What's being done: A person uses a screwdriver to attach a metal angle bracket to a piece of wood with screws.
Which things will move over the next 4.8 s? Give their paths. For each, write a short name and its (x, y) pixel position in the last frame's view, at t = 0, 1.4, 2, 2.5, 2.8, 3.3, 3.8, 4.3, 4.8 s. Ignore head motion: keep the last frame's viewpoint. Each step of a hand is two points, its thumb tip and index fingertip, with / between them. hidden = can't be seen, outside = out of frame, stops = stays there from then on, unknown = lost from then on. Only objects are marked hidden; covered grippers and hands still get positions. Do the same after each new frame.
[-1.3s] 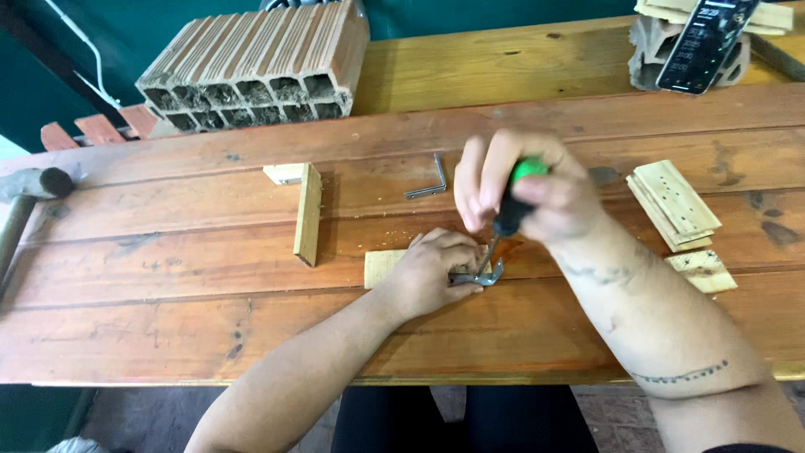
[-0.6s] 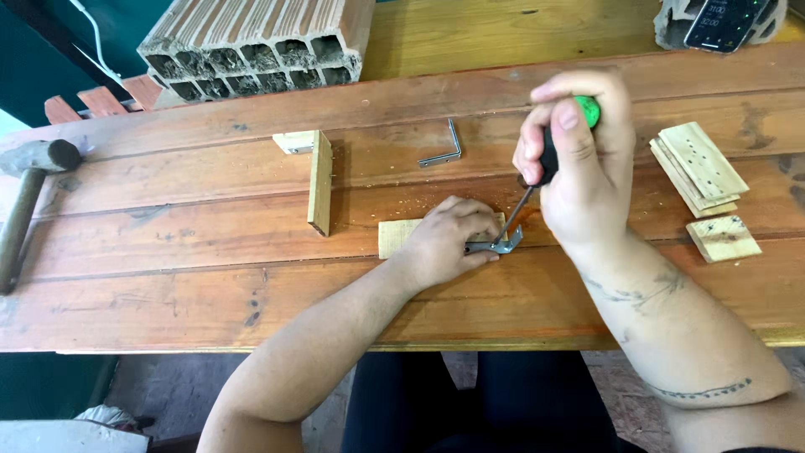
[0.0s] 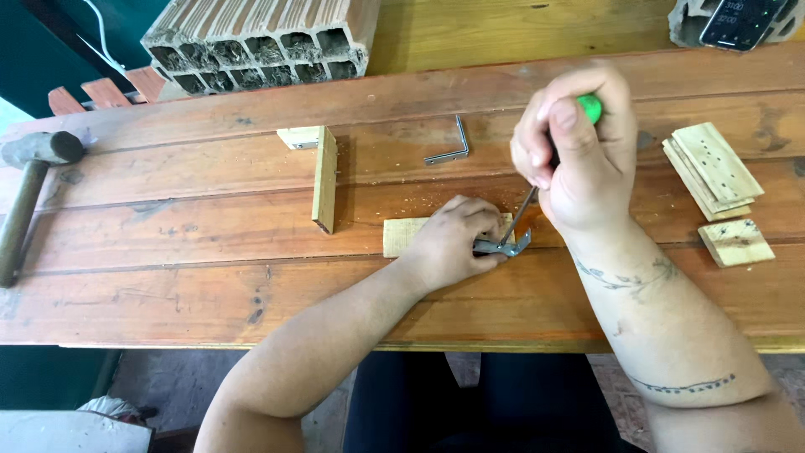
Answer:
green and black screwdriver: (545, 170) (543, 191) (560, 175) (555, 178) (563, 188) (567, 178) (529, 166) (542, 182) (505, 185)
right hand: (560, 107)/(548, 116) (547, 153)/(519, 151) (603, 96)/(572, 128) (610, 157)/(576, 187) (597, 158)/(558, 181) (602, 150)/(563, 165) (528, 88)/(517, 98) (572, 163)/(559, 184) (471, 166)/(469, 187)

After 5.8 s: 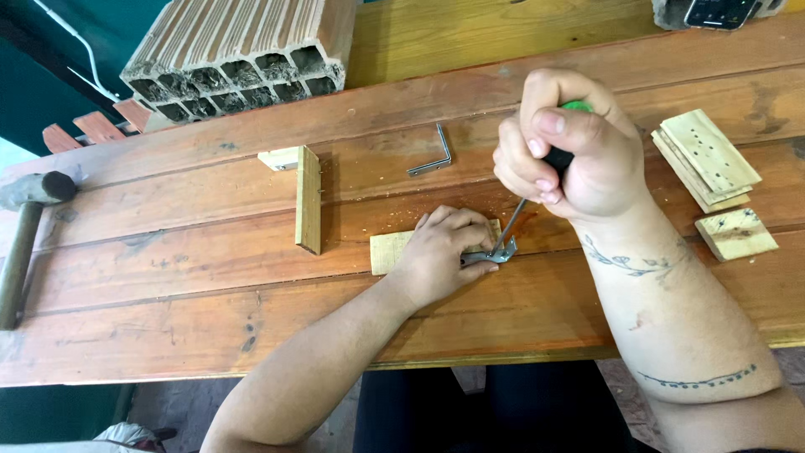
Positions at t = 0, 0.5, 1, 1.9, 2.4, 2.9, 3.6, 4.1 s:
green and black screwdriver: (546, 172) (536, 178) (537, 184) (501, 184) (552, 158) (538, 167) (494, 193) (513, 171)
right hand: (538, 122)/(543, 147) (539, 165)/(537, 181) (526, 131)/(533, 132) (486, 162)/(488, 186) (556, 102)/(557, 132) (541, 120)/(538, 145) (467, 155)/(475, 174) (518, 113)/(509, 148)

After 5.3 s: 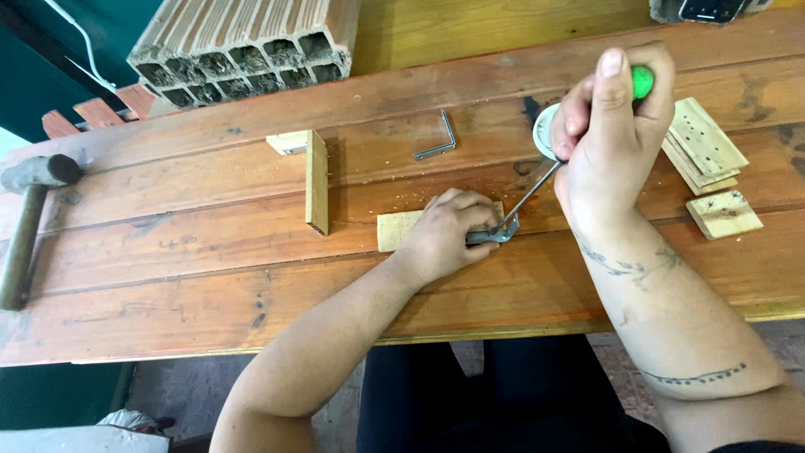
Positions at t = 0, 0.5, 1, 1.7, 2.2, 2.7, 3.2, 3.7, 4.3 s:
green and black screwdriver: (574, 147) (525, 144) (533, 168) (527, 152) (537, 154) (513, 148) (530, 174) (502, 187) (522, 157)
left hand: (492, 246)/(492, 231) (490, 245)/(487, 229) (493, 247)/(487, 229) (493, 248)/(485, 232) (493, 244)/(485, 227) (498, 245)/(487, 229) (505, 235)/(495, 230) (504, 234)/(494, 225) (499, 234)/(489, 228)
right hand: (618, 56)/(606, 85) (535, 74)/(519, 120) (542, 139)/(512, 163) (527, 107)/(505, 134) (540, 63)/(521, 102) (472, 104)/(482, 130) (512, 129)/(512, 149) (480, 186)/(477, 209) (500, 95)/(492, 126)

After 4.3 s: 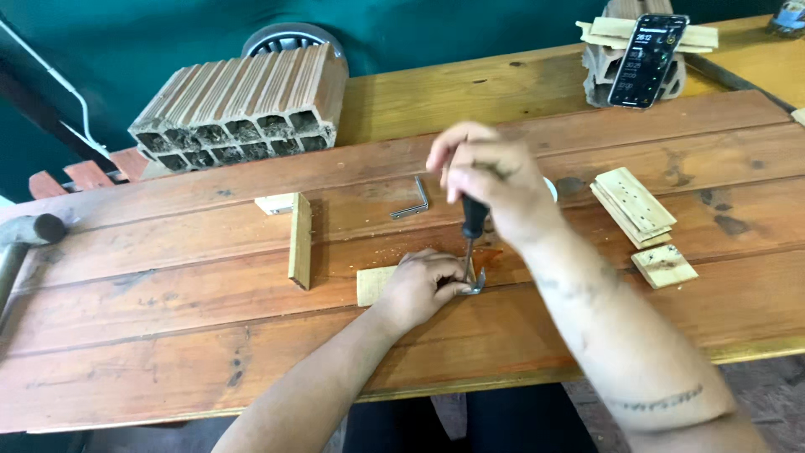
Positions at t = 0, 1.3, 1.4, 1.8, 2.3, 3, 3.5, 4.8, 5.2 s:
green and black screwdriver: (474, 221) (474, 233) (473, 234) (484, 252) (491, 198) (465, 214) (484, 225) (472, 225) (483, 219)
left hand: (467, 289)/(459, 284) (473, 292)/(461, 287) (475, 295)/(464, 288) (470, 296)/(463, 290) (466, 298)/(460, 286) (471, 294)/(459, 288) (465, 299)/(463, 282) (472, 279)/(470, 268) (474, 282)/(460, 281)
right hand: (452, 174)/(450, 197) (461, 181)/(463, 225) (457, 184)/(452, 225) (443, 232)/(440, 260) (492, 129)/(481, 159) (451, 194)/(462, 211) (484, 166)/(475, 196) (461, 179)/(466, 172) (473, 191)/(488, 212)

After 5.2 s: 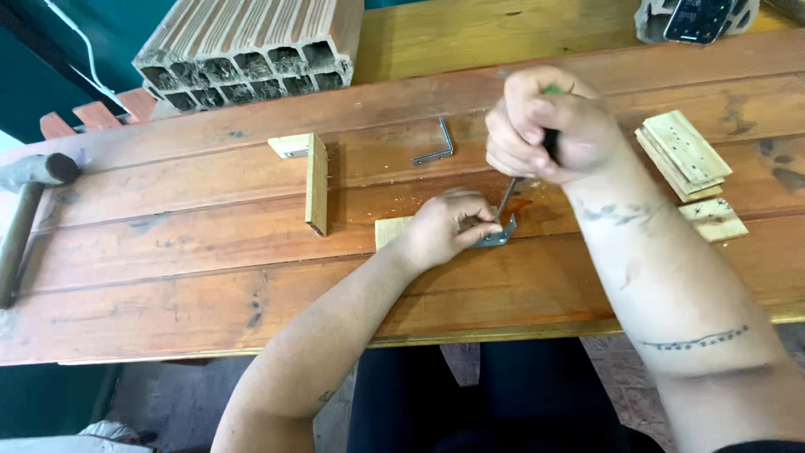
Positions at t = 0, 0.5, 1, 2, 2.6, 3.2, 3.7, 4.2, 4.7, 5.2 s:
green and black screwdriver: (532, 147) (487, 150) (473, 165) (517, 145) (507, 158) (509, 148) (520, 159) (511, 153) (508, 149) (500, 168)
left hand: (501, 229)/(487, 228) (495, 231)/(488, 230) (493, 238)/(486, 231) (490, 233)/(494, 234) (491, 238)/(500, 239) (493, 234)/(491, 235) (492, 233)/(491, 236) (491, 235)/(496, 240) (494, 234)/(487, 233) (496, 240)/(488, 228)
right hand: (525, 110)/(537, 140) (443, 73)/(467, 122) (444, 131)/(442, 161) (503, 66)/(500, 108) (481, 115)/(493, 142) (494, 94)/(494, 129) (503, 95)/(504, 132) (486, 105)/(493, 140) (506, 56)/(468, 130) (490, 96)/(487, 151)

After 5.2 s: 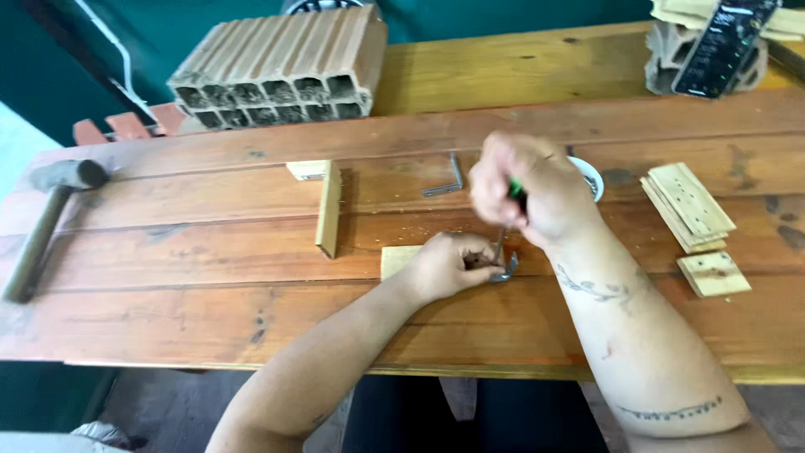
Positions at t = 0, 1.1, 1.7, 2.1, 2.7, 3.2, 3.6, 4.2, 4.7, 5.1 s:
green and black screwdriver: (508, 214) (507, 201) (512, 213) (514, 210) (519, 219) (541, 212) (527, 213) (532, 192) (592, 172) (618, 197)
left hand: (501, 278)/(495, 265) (514, 224)/(506, 244) (530, 220)/(528, 165) (545, 212)/(551, 206) (534, 220)/(541, 186) (583, 239)/(561, 218) (514, 262)/(481, 256) (469, 286)/(473, 243) (469, 286)/(468, 242) (470, 287)/(473, 248)
right hand: (501, 148)/(496, 196) (496, 119)/(494, 170) (495, 157)/(462, 172) (489, 179)/(467, 185) (487, 171)/(473, 176) (507, 209)/(510, 210) (505, 199)/(510, 212) (517, 150)/(542, 137) (589, 119)/(605, 116) (653, 140)/(674, 143)

